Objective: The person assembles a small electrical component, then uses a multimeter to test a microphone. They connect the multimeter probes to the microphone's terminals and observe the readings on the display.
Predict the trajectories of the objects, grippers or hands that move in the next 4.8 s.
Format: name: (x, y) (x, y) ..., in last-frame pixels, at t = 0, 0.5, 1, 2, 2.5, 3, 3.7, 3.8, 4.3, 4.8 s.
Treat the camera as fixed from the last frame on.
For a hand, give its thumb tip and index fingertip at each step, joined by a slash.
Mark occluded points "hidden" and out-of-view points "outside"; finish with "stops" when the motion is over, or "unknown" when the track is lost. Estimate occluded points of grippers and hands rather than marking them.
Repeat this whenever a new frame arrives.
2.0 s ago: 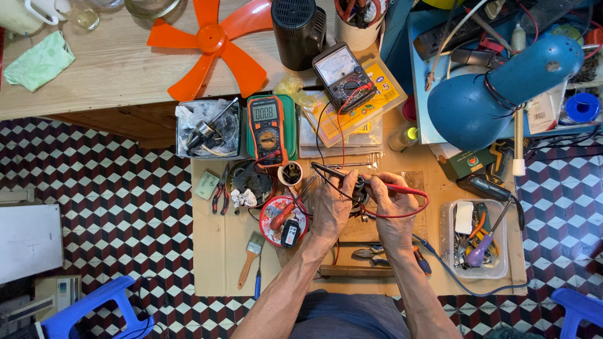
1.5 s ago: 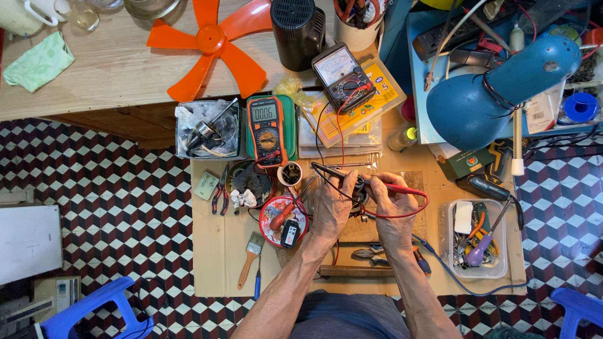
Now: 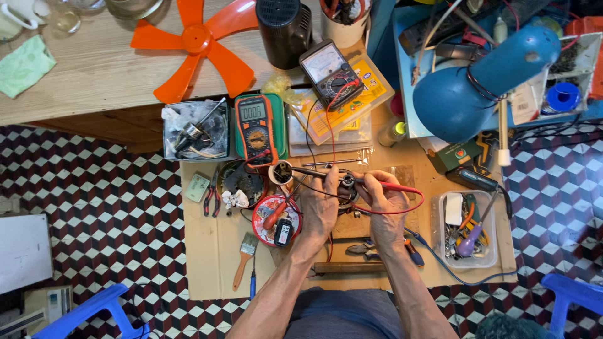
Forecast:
black multimeter probe: (312, 172) (316, 184) (309, 185) (304, 180) (295, 170) (285, 175) (287, 184) (293, 193) hidden hidden
red multimeter probe: (388, 186) (405, 187) (401, 202) (362, 193) (368, 198) (360, 244) (345, 255) (341, 250) (329, 253) (329, 253)
black microphone: (346, 186) (353, 186) (349, 188) (341, 185) (330, 180) (325, 180) stops
cable with green-tipped XLR connector: (437, 259) (437, 259) (437, 259) (437, 259) (437, 259) (437, 259) (437, 259) (437, 259) (437, 259) (388, 210)
left hand: (335, 171)/(337, 176) (332, 180)/(340, 182) (327, 181)/(338, 185) (325, 178)/(332, 181) (311, 166)/(320, 170) (299, 171)/(309, 175) (302, 182)/(305, 178) (302, 195)/(304, 186) (305, 250)/(314, 234) (331, 250)/(334, 244)
right hand: (371, 178)/(369, 175) (389, 183)/(381, 179) (383, 203)/(378, 199) (349, 196)/(343, 173) (358, 200)/(356, 184) (359, 239)/(354, 229) (351, 254)/(346, 240) (349, 253)/(347, 242) (378, 220)/(382, 210) (389, 215)/(392, 212)

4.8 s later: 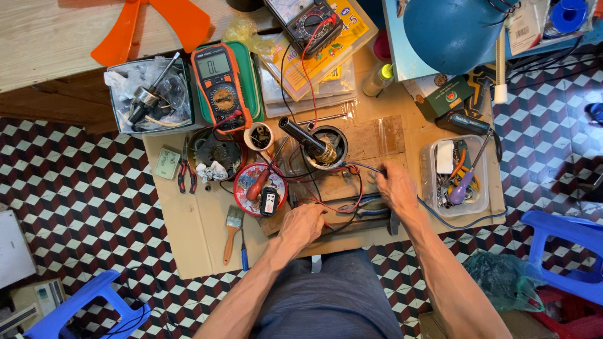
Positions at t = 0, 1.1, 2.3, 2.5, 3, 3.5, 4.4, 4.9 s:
black microphone: (305, 138) (305, 138) (296, 144) (304, 148) (340, 158) (343, 162) (338, 165) (308, 139)
cable with green-tipped XLR connector: (379, 170) (390, 174) (352, 140) (361, 144) (378, 143) (376, 148) (383, 149) (444, 77)
left hand: (321, 217)/(323, 210) (381, 166)/(378, 146) (295, 145)/(275, 134) (315, 151)/(308, 139) (350, 169)/(344, 149) (349, 173)/(346, 153) (345, 173)/(338, 155) (299, 145)/(291, 138)
right hand: (378, 173)/(381, 170) (370, 168)/(372, 152) (360, 174)/(356, 159) (365, 178)/(362, 161) (367, 185)/(364, 170) (365, 187)/(363, 172) (369, 186)/(363, 171) (396, 126)/(404, 115)

